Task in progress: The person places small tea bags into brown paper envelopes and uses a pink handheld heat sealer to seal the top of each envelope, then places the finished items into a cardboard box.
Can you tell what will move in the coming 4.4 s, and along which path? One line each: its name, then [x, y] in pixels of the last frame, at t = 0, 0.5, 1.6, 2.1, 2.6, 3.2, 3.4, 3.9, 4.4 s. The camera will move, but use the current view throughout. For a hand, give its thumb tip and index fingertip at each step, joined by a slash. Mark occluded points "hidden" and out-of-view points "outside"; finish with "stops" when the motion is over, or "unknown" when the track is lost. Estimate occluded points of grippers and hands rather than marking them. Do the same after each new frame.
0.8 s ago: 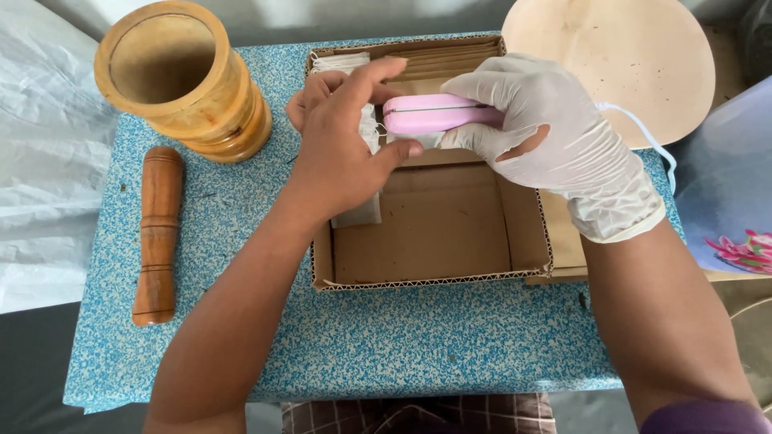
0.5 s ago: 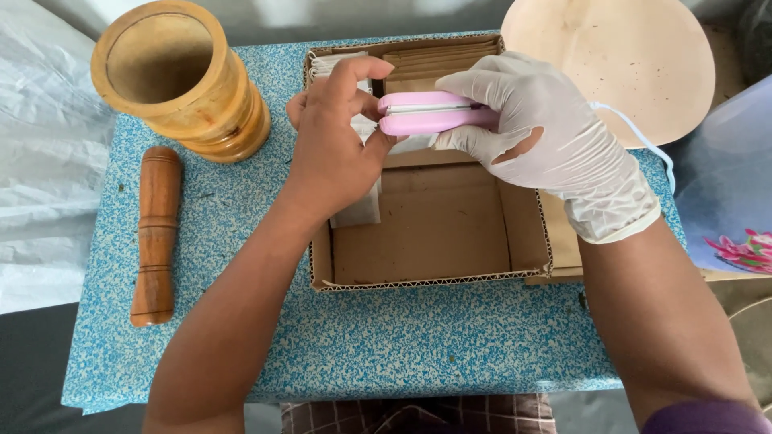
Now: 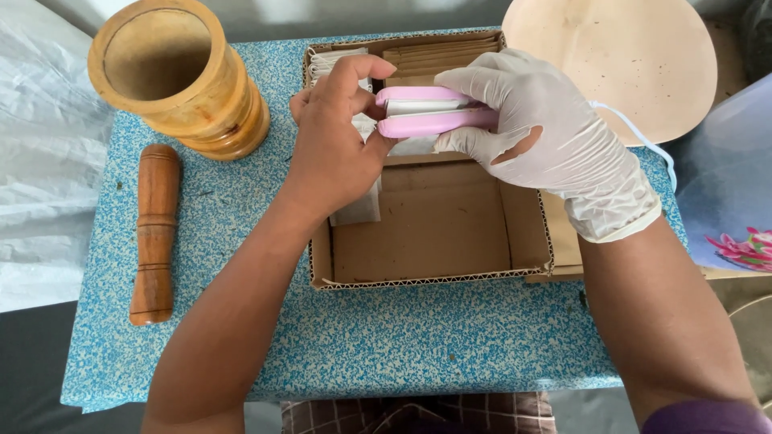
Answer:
left hand: [405, 128]/[389, 78] [407, 132]/[395, 93] [410, 122]/[392, 103] [406, 117]/[389, 107] [407, 123]/[395, 111] [410, 126]/[393, 117] [410, 126]/[393, 118] [410, 122]/[394, 107] [413, 122]/[397, 109]
right hand: [449, 131]/[442, 76] [446, 127]/[438, 84] [426, 120]/[416, 49] [426, 123]/[408, 50] [420, 138]/[410, 59] [413, 142]/[409, 62] [415, 141]/[409, 63] [430, 106]/[438, 94] [429, 112]/[437, 97]

